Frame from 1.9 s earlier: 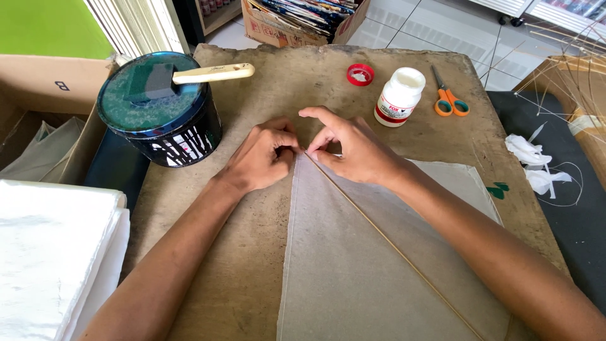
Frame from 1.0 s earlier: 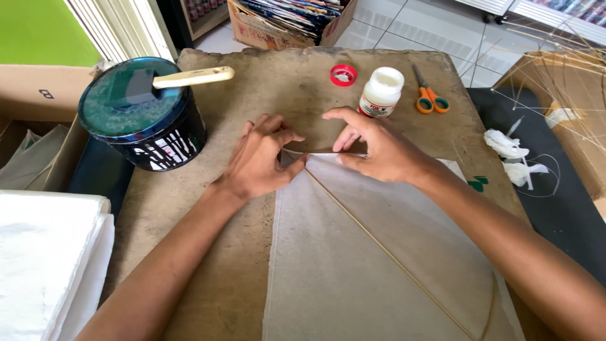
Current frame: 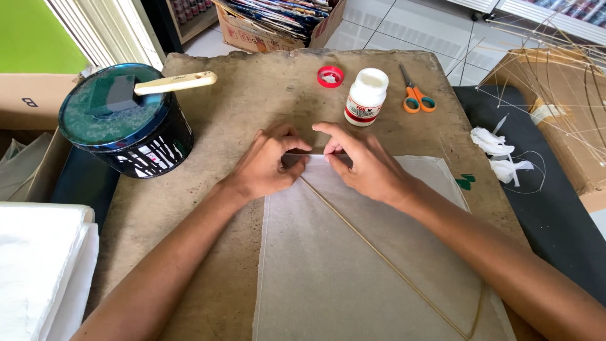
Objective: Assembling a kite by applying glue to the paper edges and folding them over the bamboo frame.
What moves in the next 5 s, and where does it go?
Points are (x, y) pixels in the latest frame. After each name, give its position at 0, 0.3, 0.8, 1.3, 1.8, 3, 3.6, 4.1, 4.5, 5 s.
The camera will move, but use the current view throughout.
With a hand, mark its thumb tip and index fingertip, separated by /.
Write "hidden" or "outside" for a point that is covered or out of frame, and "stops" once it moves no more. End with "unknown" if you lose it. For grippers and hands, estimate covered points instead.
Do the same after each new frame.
left hand: (305, 162)/(310, 153) (305, 163)/(310, 157) (303, 159)/(303, 157) (304, 159)/(303, 160) (297, 159)/(304, 162) (297, 160)/(303, 171) (301, 162)/(296, 172) (343, 172)/(337, 153) (353, 167)/(352, 160) (354, 164)/(353, 165)
right hand: (331, 162)/(312, 127) (332, 158)/(314, 130) (333, 158)/(321, 133) (333, 157)/(323, 132) (335, 160)/(323, 133) (345, 167)/(318, 134) (370, 150)/(355, 107) (395, 169)/(379, 127) stops

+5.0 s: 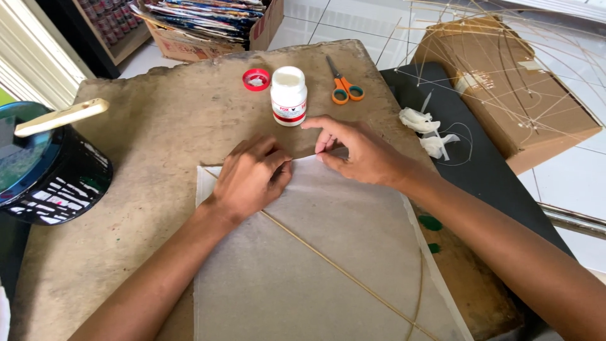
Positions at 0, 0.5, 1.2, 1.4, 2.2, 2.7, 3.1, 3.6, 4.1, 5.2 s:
left hand: (285, 163)/(284, 165) (285, 161)/(285, 165) (286, 164)/(284, 165) (284, 164)/(285, 166) (281, 166)/(286, 160) (278, 168)/(289, 162) (274, 173)/(288, 160) (275, 174)/(288, 164) (273, 170)/(286, 168) (249, 173)/(252, 176)
right hand: (323, 160)/(302, 123) (327, 161)/(308, 128) (323, 159)/(308, 128) (322, 157)/(306, 129) (325, 159)/(302, 137) (325, 160)/(302, 139) (326, 161)/(302, 139) (326, 159)/(302, 141) (326, 160)/(299, 141) (332, 153)/(298, 147)

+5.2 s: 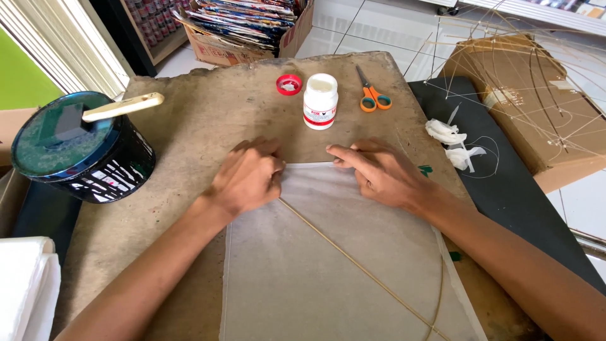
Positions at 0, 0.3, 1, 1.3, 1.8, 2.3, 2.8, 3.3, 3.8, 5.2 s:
left hand: (278, 171)/(280, 174) (283, 171)/(291, 169) (304, 181)/(295, 175) (342, 172)/(336, 149) (366, 167)/(362, 161) (367, 160)/(359, 160) (365, 161)/(359, 162) (377, 170)/(368, 154) (371, 166)/(370, 156) (358, 170)/(368, 165)
right hand: (360, 158)/(329, 149) (361, 160)/(323, 150) (375, 158)/(337, 131) (400, 166)/(381, 125) (398, 168)/(378, 131) (397, 162)/(377, 133) (397, 165)/(377, 134) (396, 163)/(376, 131) (396, 169)/(383, 124) (397, 161)/(382, 122)

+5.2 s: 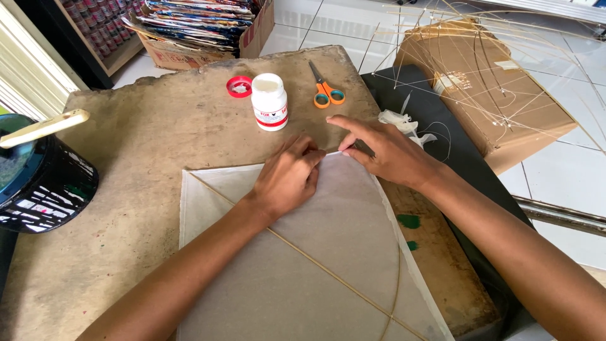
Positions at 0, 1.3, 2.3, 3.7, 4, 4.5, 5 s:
left hand: (312, 166)/(322, 159) (314, 168)/(329, 162) (320, 164)/(330, 164) (277, 169)/(306, 144) (276, 178)/(300, 160) (266, 186)/(281, 156) (256, 188)/(278, 163)
right hand: (349, 152)/(328, 115) (370, 160)/(332, 118) (376, 160)/(335, 117) (364, 158)/(330, 124) (356, 160)/(323, 127) (337, 173)/(301, 144) (328, 184)/(298, 148)

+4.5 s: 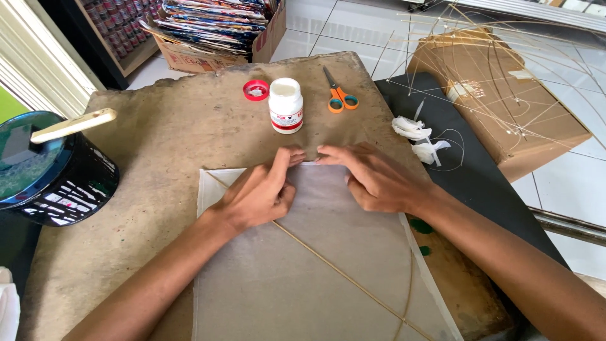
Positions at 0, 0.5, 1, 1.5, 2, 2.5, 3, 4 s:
left hand: (283, 188)/(298, 159) (273, 189)/(295, 165) (273, 197)/(294, 171) (264, 188)/(284, 154) (219, 174)/(221, 163) (214, 176)/(209, 171) (199, 170)/(203, 164) (201, 164)/(211, 159)
right hand: (352, 178)/(318, 148) (343, 188)/(315, 151) (348, 185)/(319, 150) (349, 184)/(319, 151) (360, 158)/(336, 129) (369, 159)/(351, 125) (322, 168)/(300, 138) (258, 177)/(240, 154)

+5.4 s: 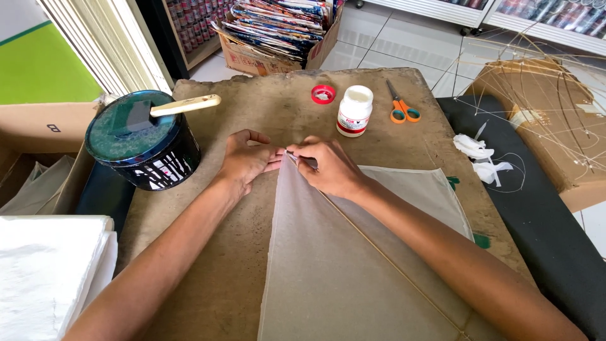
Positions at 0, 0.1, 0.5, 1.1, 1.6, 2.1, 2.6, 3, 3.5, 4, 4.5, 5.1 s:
white paper kite with bamboo frame: (379, 258) (379, 258) (381, 258) (379, 262) (382, 264) (380, 261) (385, 263) (383, 262) (340, 262) (358, 258) (335, 258) (358, 270)
left hand: (274, 151)/(268, 142) (277, 151)/(269, 142) (284, 157)/(276, 144) (281, 157)/(281, 147) (279, 168)/(293, 154) (276, 160)/(278, 134) (293, 161)/(289, 149) (312, 157)/(301, 137) (334, 138)/(326, 111) (336, 166)/(333, 134) (369, 175)/(382, 144) (367, 192)/(383, 167)
right hand: (298, 164)/(285, 152) (298, 163)/(287, 155) (305, 162)/(296, 155) (306, 162)/(298, 152) (305, 162)/(302, 150) (311, 164)/(302, 142) (321, 158)/(308, 135) (331, 153)/(322, 120) (350, 161)/(350, 112) (389, 146)/(402, 99) (426, 183)/(423, 130) (458, 211)/(437, 144)

